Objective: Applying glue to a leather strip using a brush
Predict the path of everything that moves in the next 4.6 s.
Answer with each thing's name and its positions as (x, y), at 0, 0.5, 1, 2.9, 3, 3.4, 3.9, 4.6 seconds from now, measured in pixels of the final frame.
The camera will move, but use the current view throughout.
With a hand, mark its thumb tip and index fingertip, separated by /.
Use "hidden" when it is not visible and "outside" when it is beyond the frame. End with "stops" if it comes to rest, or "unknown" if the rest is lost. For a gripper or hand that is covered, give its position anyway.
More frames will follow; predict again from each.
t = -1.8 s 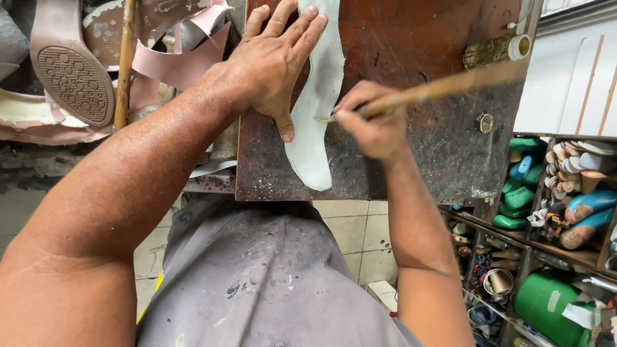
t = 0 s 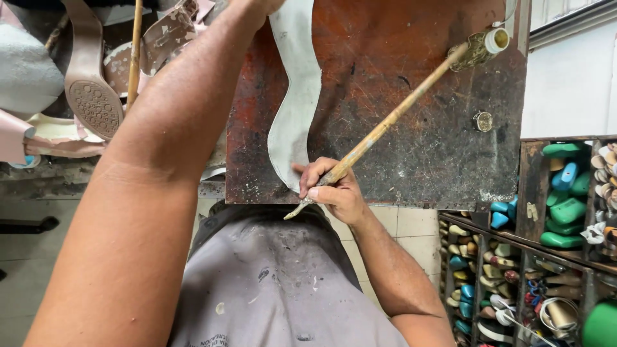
long wooden glue brush: (395, 116) (543, 212) outside (462, 141) (417, 113) (354, 101) (365, 65) (345, 95)
wavy white and pink leather strip: (302, 82) (303, 79) (303, 79) hidden (297, 105) (285, 115) (286, 114) (290, 106)
crusted glue bottle with white neck: (479, 49) (479, 49) (475, 56) (451, 76) stops
right hand: (309, 193)/(313, 187) (396, 182)/(412, 176) (577, 143)/(581, 127) (426, 150)/(431, 135) (351, 129)/(354, 123) (298, 131)/(307, 129) (301, 99)/(308, 94) (287, 154)/(291, 148)

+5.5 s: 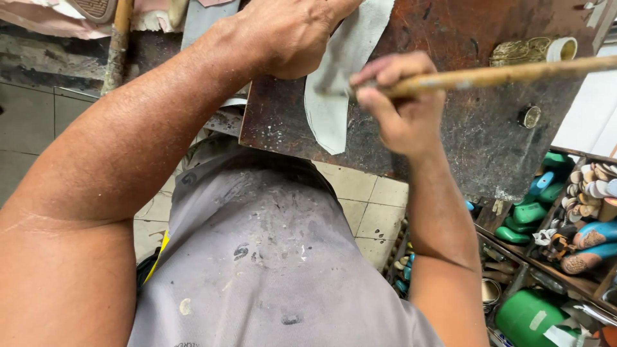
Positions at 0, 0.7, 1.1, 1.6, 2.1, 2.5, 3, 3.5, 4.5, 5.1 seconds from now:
long wooden glue brush: (477, 78) (482, 195) (484, 206) (517, 51) (548, 65) (495, 118) (483, 120) (456, 215) (460, 53) (460, 53)
wavy white and pink leather strip: (347, 53) hidden hidden (354, 52) (356, 39) (341, 52) (353, 47) (356, 52) (367, 105) hidden
right hand: (361, 87)/(379, 83) (355, 173)/(368, 175) (360, 175)/(375, 179) (434, 23)/(449, 31) (426, 20)/(447, 23) (360, 46)/(376, 50) (354, 116)/(368, 119) (370, 149)/(374, 159) (378, 98)/(384, 45) unknown

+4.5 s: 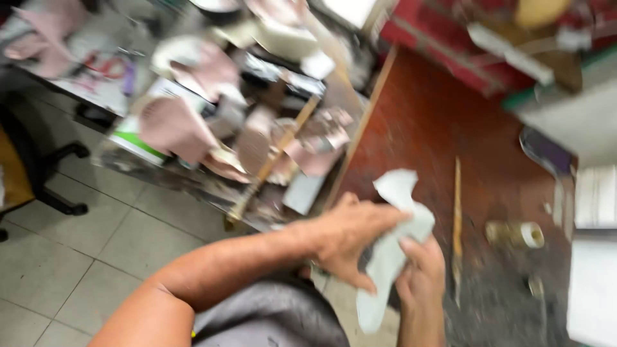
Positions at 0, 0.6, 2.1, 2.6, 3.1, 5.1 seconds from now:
wavy white and pink leather strip: (395, 246) hidden outside outside hidden hidden
left hand: (371, 293)/(410, 214) (178, 275)/(183, 249) outside outside outside (304, 142)/(330, 127)

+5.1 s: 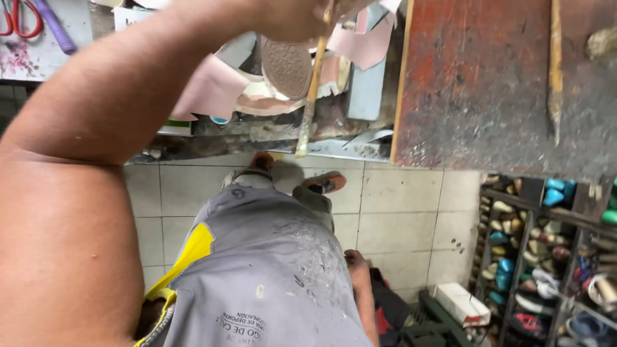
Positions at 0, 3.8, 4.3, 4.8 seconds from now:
long wooden glue brush: (555, 63) (555, 63) (555, 63) (574, 51)
wavy white and pink leather strip: hidden (496, 69) (496, 84) (489, 74)
right hand: (340, 260)/(344, 253) (474, 154)/(493, 129) (481, 176)/(484, 150) (544, 109)/(559, 94)

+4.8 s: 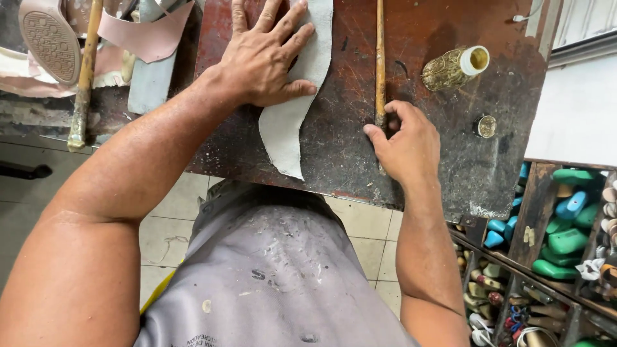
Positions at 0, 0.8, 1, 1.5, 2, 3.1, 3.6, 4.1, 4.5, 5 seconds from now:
long wooden glue brush: (380, 67) (365, 72) (365, 72) (365, 72) (365, 72) (365, 72) (365, 72) (493, 165) outside (597, 21)
wavy white and pink leather strip: (301, 82) (291, 108) (301, 77) (304, 67) (303, 50) (263, 87) (283, 83) (303, 78) stops
left hand: (322, 86)/(313, 24) (283, 52)/(286, 62) (235, 64)/(251, 32) (280, 146)/(276, 86) (338, 101)/(343, 66) unknown
right hand: (368, 128)/(385, 115) (295, 157)/(315, 123) (394, 97)/(389, 91) outside outside (234, 180)/(232, 184) (345, 143)/(360, 139) (442, 173)/(471, 149) (575, 100)/(578, 96) (483, 64)/(492, 57)

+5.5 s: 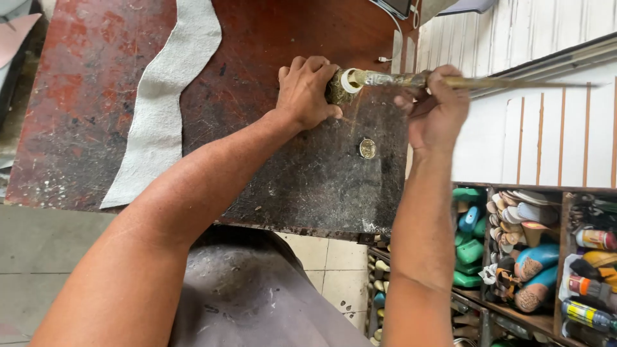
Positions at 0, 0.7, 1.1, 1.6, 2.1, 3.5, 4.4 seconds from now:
long wooden glue brush: (468, 83) (378, 87) outside outside outside outside outside
wavy white and pink leather strip: (160, 92) (149, 88) (142, 79) (139, 78) (141, 75) (145, 80) (143, 76)
left hand: (341, 115)/(335, 73) (180, 73)/outside (163, 80)/outside (165, 83)/outside (164, 82)/outside (169, 83)/outside (162, 83)/outside
right hand: (431, 75)/(434, 76) (345, 94)/(366, 70) outside outside outside outside (202, 33)/(206, 29)

